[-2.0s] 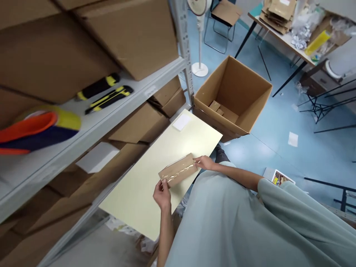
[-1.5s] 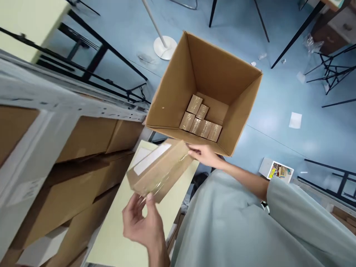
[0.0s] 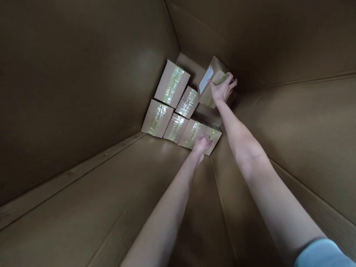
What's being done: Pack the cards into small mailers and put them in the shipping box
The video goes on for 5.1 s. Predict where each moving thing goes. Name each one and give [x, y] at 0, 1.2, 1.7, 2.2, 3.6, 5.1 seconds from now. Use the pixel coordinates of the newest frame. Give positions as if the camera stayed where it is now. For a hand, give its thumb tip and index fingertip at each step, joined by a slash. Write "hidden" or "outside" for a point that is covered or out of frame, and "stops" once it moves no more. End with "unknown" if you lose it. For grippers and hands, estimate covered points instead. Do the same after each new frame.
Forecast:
small taped cardboard mailer: [213, 82] [201, 74] [201, 73] [201, 73] hidden hidden
left hand: [209, 135]/[205, 131] [206, 147]/[204, 146] unknown
right hand: [200, 85]/[211, 75] [192, 92]/[191, 84] [188, 119]/[190, 118] [197, 153]/[193, 156] outside outside

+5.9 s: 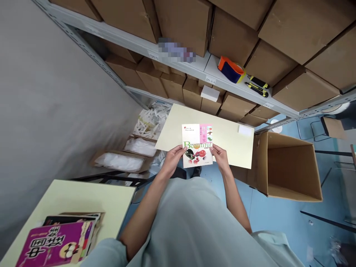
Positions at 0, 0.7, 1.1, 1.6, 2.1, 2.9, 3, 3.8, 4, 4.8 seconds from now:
white and pink 'Beautiful' booklet: [197, 145] [194, 119] [198, 111] [205, 108] [210, 101] [210, 109] [210, 109] [214, 112] [212, 114] [212, 120]
left hand: [188, 147]/[189, 147] [193, 119]/[193, 121] [192, 118]/[193, 112] [193, 110]/[197, 117] [205, 115]/[205, 112] [200, 110]/[201, 115] [200, 110]/[200, 114] [202, 110]/[198, 106] [199, 112]/[198, 114] [195, 112]/[197, 114]
right hand: [210, 147]/[207, 144] [202, 124]/[206, 121] [204, 112]/[204, 116] [213, 110]/[210, 114] [204, 113]/[207, 109] [220, 110]/[215, 111] [221, 110]/[218, 110] [218, 113]/[215, 116] [219, 114]/[215, 118] [220, 119]/[219, 115]

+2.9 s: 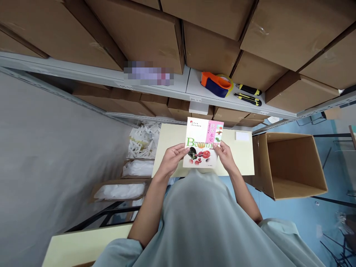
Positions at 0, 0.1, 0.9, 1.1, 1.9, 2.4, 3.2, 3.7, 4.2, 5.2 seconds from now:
white and pink 'Beautiful' booklet: [202, 142] [202, 142] [207, 142] [206, 145] [206, 155] [207, 149] [208, 150] [188, 144] [178, 145] [178, 145]
left hand: [191, 148]/[193, 145] [191, 148]/[193, 144] [193, 145]/[189, 136] [191, 147]/[190, 142] [186, 150]/[188, 150] [196, 150]/[195, 148] [218, 159]/[219, 158] [181, 159]/[184, 152] [143, 166]/[146, 161] [151, 171]/[150, 170]
right hand: [213, 143]/[209, 138] [214, 142]/[212, 135] [212, 145]/[209, 143] [213, 147]/[210, 145] [215, 154]/[213, 145] [223, 147]/[218, 149] [216, 149]/[203, 156] [184, 140]/[186, 143] [166, 145]/[175, 140] [152, 167]/[152, 168]

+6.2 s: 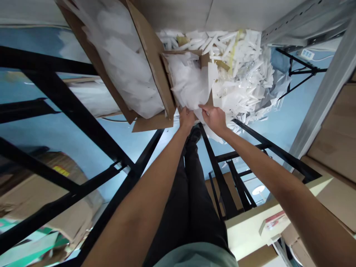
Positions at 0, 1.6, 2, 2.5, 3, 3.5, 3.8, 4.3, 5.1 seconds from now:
thin white foam wrapping sheet: [192, 88] hidden hidden outside outside outside outside [291, 266] outside
left hand: [193, 109]/[193, 107] [243, 239]/[249, 197] outside [276, 244]/[274, 246] [273, 263]/[273, 247] outside/[284, 266] outside/[287, 262] [262, 224]/[270, 211] [261, 246]/[270, 222]
right hand: [204, 110]/[196, 105] [310, 218]/[254, 195] outside outside outside/[266, 258] outside/[268, 252] [271, 260]/[264, 252] [262, 254]/[254, 249] [265, 236]/[269, 227]

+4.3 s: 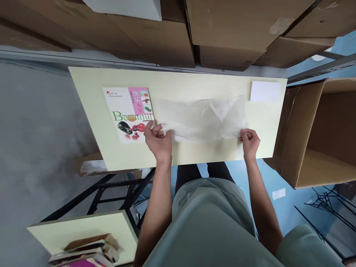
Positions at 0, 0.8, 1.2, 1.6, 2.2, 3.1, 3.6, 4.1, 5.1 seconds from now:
white and pink 'Beautiful' booklet: [131, 114] [131, 114] [131, 114] [131, 117] [127, 114] [185, 119] [183, 120] [182, 121] [184, 128]
thin white foam wrapping sheet: [201, 119] [204, 121] [194, 122] [194, 122] [194, 122] [221, 118] [221, 118] [179, 123] [174, 133]
left hand: [169, 131]/[152, 121] [207, 134]/[192, 111] [207, 130]/[199, 112] [127, 124]/[111, 120] [106, 132]/[110, 137] [177, 130]/[171, 124] [209, 132]/[210, 127] [172, 128]/[167, 135] [158, 126]/[158, 123]
right hand: [242, 129]/[242, 132] [211, 120]/[221, 105] [206, 124]/[212, 108] [159, 131]/[154, 119] [164, 120]/[166, 116] [239, 128]/[246, 127] [238, 130]/[239, 134] [166, 151]/[163, 149] [178, 129]/[183, 129]

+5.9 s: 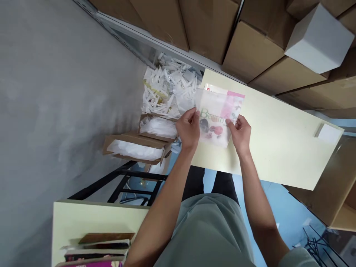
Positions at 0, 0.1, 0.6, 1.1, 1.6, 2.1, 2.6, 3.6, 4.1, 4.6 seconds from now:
white and pink 'Beautiful' booklet: [220, 116] [220, 114] [219, 108] [225, 110] stops
thin white foam wrapping sheet: [216, 119] [213, 115] [217, 111] [224, 120] stops
flattened cardboard mailer with white label: hidden hidden hidden hidden outside outside outside outside [252, 185] [293, 149]
left hand: [198, 111]/[198, 108] [198, 109]/[201, 107] [202, 112]/[207, 107] [196, 187]/[202, 174] outside outside outside outside [204, 266]/[189, 240] [288, 166]/[283, 133]
right hand: [228, 118]/[229, 115] [230, 115]/[233, 109] [212, 123]/[223, 110] [215, 154]/[226, 129] outside outside outside outside outside/[336, 245] [344, 202]/[339, 192]

